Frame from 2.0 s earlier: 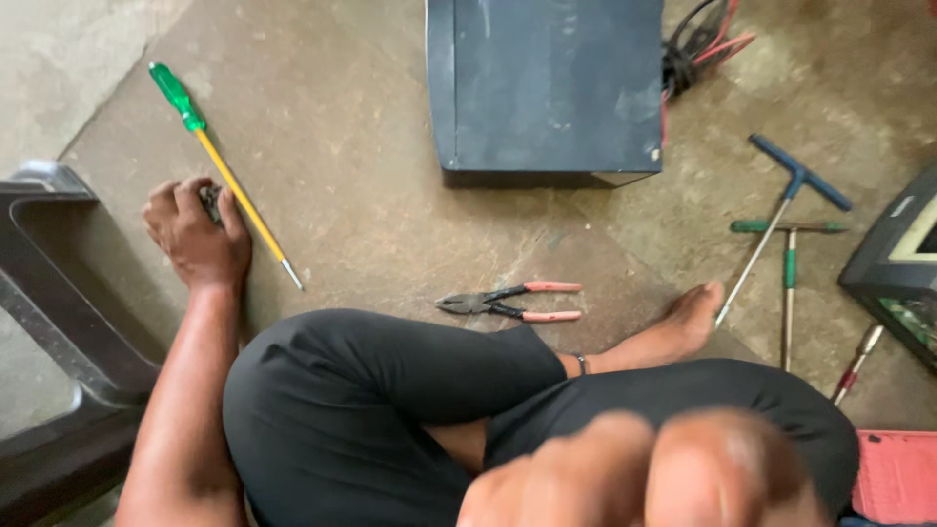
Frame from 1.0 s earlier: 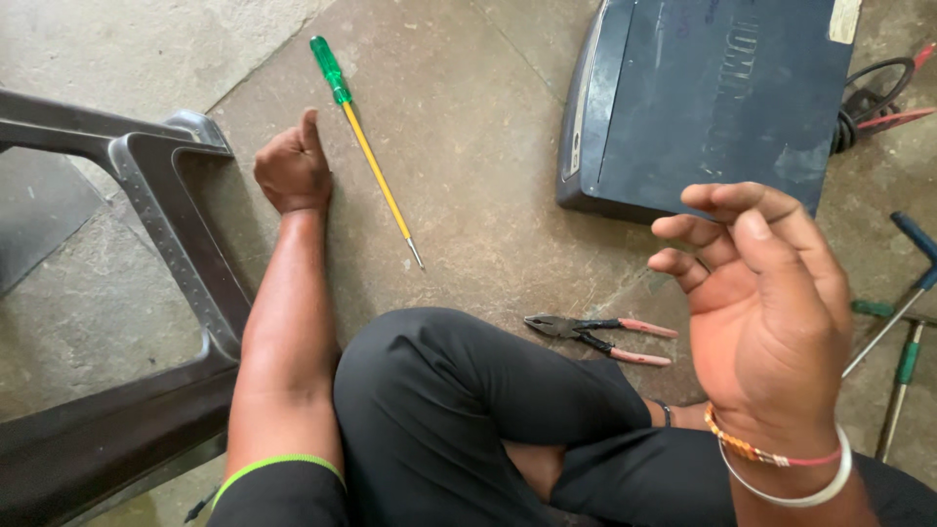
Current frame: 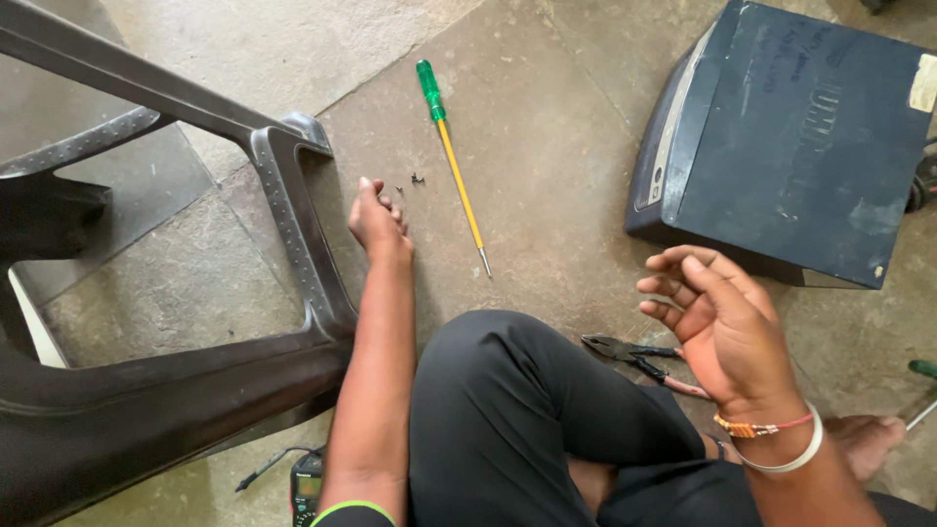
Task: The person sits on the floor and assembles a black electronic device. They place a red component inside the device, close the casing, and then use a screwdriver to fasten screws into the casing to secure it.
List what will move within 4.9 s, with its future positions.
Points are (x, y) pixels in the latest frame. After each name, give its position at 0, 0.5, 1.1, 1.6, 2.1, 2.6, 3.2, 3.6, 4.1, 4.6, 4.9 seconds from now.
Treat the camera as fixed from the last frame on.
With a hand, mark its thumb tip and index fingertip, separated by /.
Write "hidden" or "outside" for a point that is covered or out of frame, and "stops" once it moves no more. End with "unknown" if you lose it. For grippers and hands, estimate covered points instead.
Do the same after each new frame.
long screwdriver with green handle and yellow shaft: (455, 168) (455, 168) (455, 168) (455, 168) (455, 168) (455, 168) (463, 166) (505, 153) outside (783, 470) (843, 499)
handful of small dark screws: hidden hidden hidden hidden hidden (426, 284) (443, 285) (443, 308) hidden hidden hidden
left hand: (362, 180)/(381, 185) (367, 182)/(376, 201) (426, 257)/(430, 264) (421, 256)/(425, 265) (406, 263)/(416, 266) (390, 256)/(421, 251) (411, 261)/(443, 247) (438, 331)/(452, 245) (538, 467)/(563, 426) outside outside
right hand: (697, 262)/(670, 254) (655, 269)/(634, 265) (414, 222)/(404, 158) (431, 229)/(410, 215) (434, 262)/(406, 251) (456, 245)/(458, 244) (486, 224)/(459, 213) (513, 186)/(503, 169) outside (915, 478)/(892, 467) outside/(935, 482)

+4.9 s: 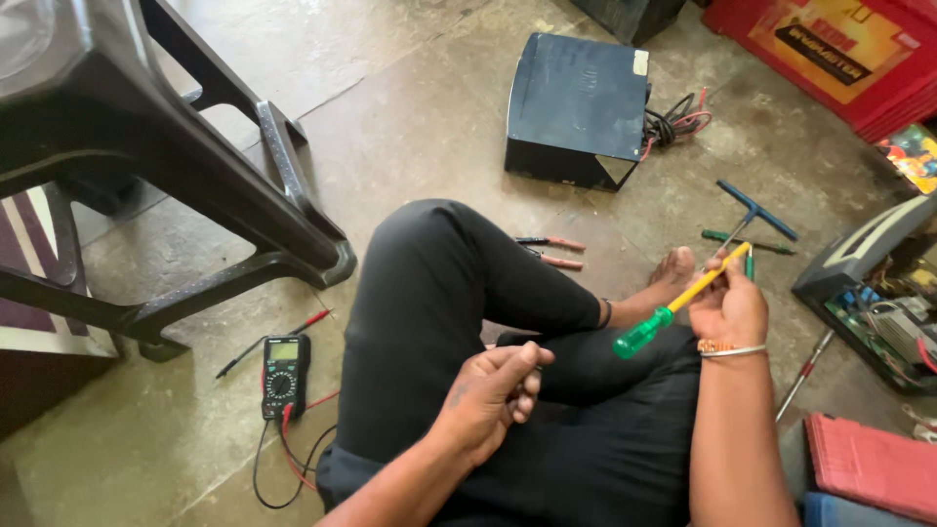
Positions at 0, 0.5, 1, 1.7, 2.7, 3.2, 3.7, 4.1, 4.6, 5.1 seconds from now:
long screwdriver with green handle and yellow shaft: (684, 299) (711, 291) (611, 244) (559, 241) (551, 214) (534, 222) (528, 221) (524, 222) stops
left hand: (530, 347)/(547, 360) (534, 282)/(554, 262) (542, 143)/(547, 145) (497, 143)/(502, 151) (522, 134)/(529, 142) (523, 137)/(531, 142) (524, 132)/(528, 142) (531, 146)/(533, 157) (531, 147)/(531, 161) (530, 144)/(525, 157)
right hand: (736, 259)/(721, 256) (768, 207)/(737, 205) (612, 171)/(604, 170) (548, 186)/(548, 167) (535, 174)/(536, 159) (532, 174)/(537, 156) (532, 172)/(530, 168) (529, 170)/(517, 176) (528, 175)/(520, 180) (530, 178)/(514, 186)

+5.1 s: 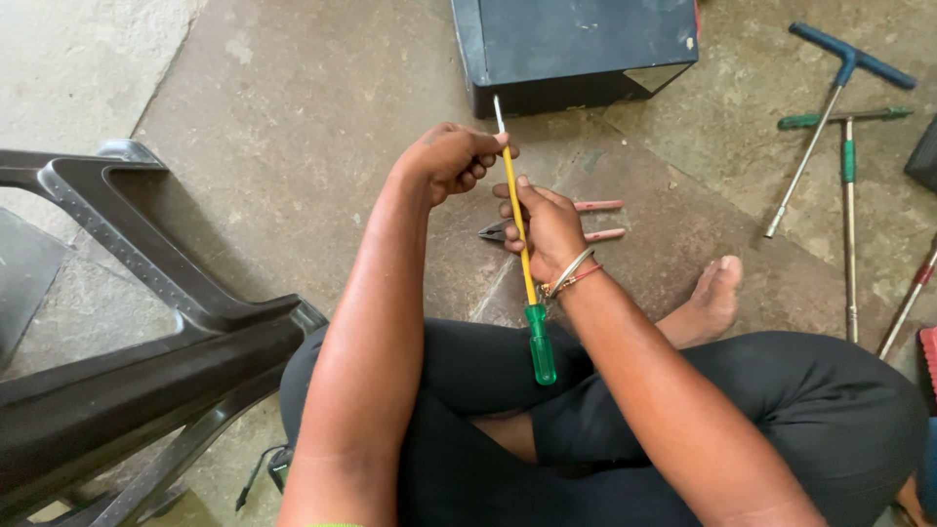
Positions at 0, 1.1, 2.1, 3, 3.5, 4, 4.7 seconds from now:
long screwdriver with green handle and yellow shaft: (521, 240) (523, 240) (523, 242) (619, 116) (629, 115) (590, 120) (617, 116)
handful of small dark screws: hidden hidden hidden (527, 140) (555, 171) (560, 174) (533, 192)
left hand: (507, 134)/(505, 153) (509, 135)/(508, 156) (494, 102)/(505, 130) (515, 112)/(570, 106) (546, 131)/(602, 137) (559, 122)/(599, 145) (571, 160)/(570, 174)
right hand: (520, 180)/(500, 194) (522, 183)/(504, 194) (532, 245)/(507, 258) (563, 184)/(567, 173) (590, 171)/(587, 156) (569, 183)/(574, 169) (578, 175)/(577, 177)

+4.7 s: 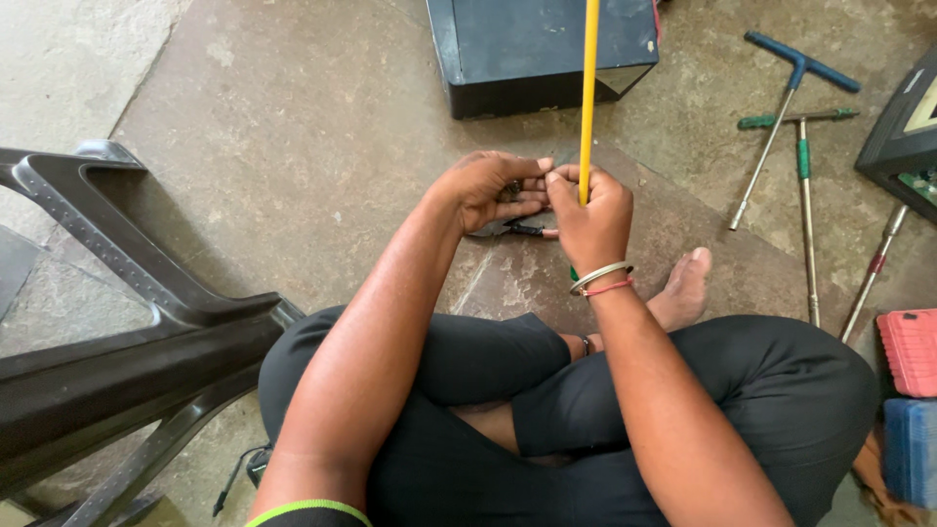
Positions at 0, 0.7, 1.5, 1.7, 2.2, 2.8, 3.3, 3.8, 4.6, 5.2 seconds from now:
long screwdriver with green handle and yellow shaft: (587, 117) (617, 173) (607, 248) (598, 246) (587, 246) (582, 246) (581, 228) (576, 228) stops
handful of small dark screws: (511, 190) (496, 160) hidden hidden hidden hidden hidden hidden hidden hidden
left hand: (547, 160)/(546, 173) (513, 126)/(521, 141) (552, 125)/(560, 140) (538, 124)/(544, 137) (532, 123)/(535, 135) (544, 121)/(550, 130) (543, 123)/(555, 121) (543, 127)/(550, 126) (563, 155)/(559, 169) (568, 162)/(564, 176)
right hand: (553, 173)/(552, 175) (592, 192)/(585, 198) (605, 264)/(602, 271) (597, 265)/(595, 259) (591, 266)/(590, 256) (583, 263)/(572, 259) (580, 244)/(573, 239) (577, 241)/(570, 246) (575, 235)/(576, 236) (567, 229)/(566, 234)

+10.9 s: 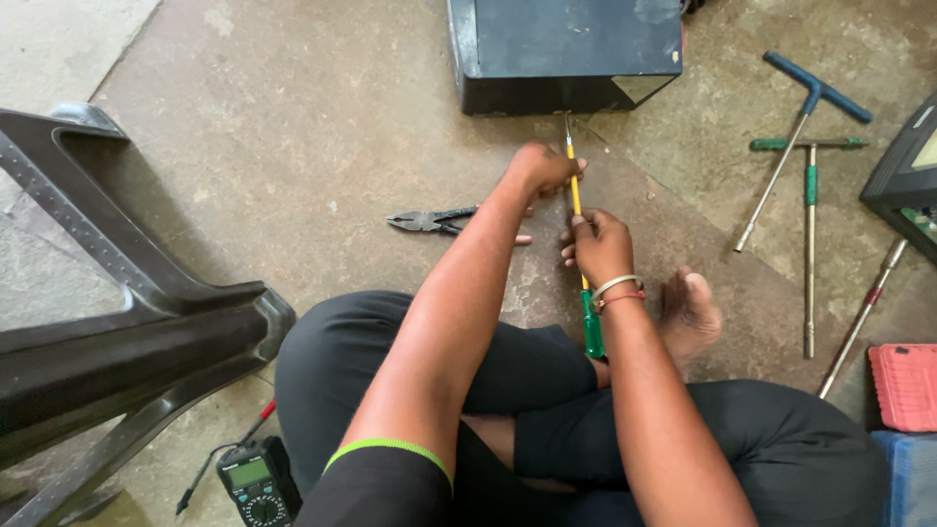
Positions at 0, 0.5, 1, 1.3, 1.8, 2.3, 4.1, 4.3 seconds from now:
long screwdriver with green handle and yellow shaft: (580, 236) (583, 234) (585, 232) (590, 230) (589, 231) (588, 230) (589, 215) (596, 213)
left hand: (582, 163)/(571, 180) (583, 146)/(580, 167) (584, 138)/(566, 151) (596, 141)/(571, 149) (590, 145)/(579, 163) (590, 147)/(569, 163) (549, 152)/(541, 173) (516, 148)/(537, 163)
right hand: (575, 216)/(569, 219) (578, 290)/(579, 274) (578, 290)/(591, 292) (594, 278)/(592, 289) (591, 267)/(585, 289) (601, 257)/(576, 291) (596, 229)/(584, 246) (595, 231)/(605, 238)

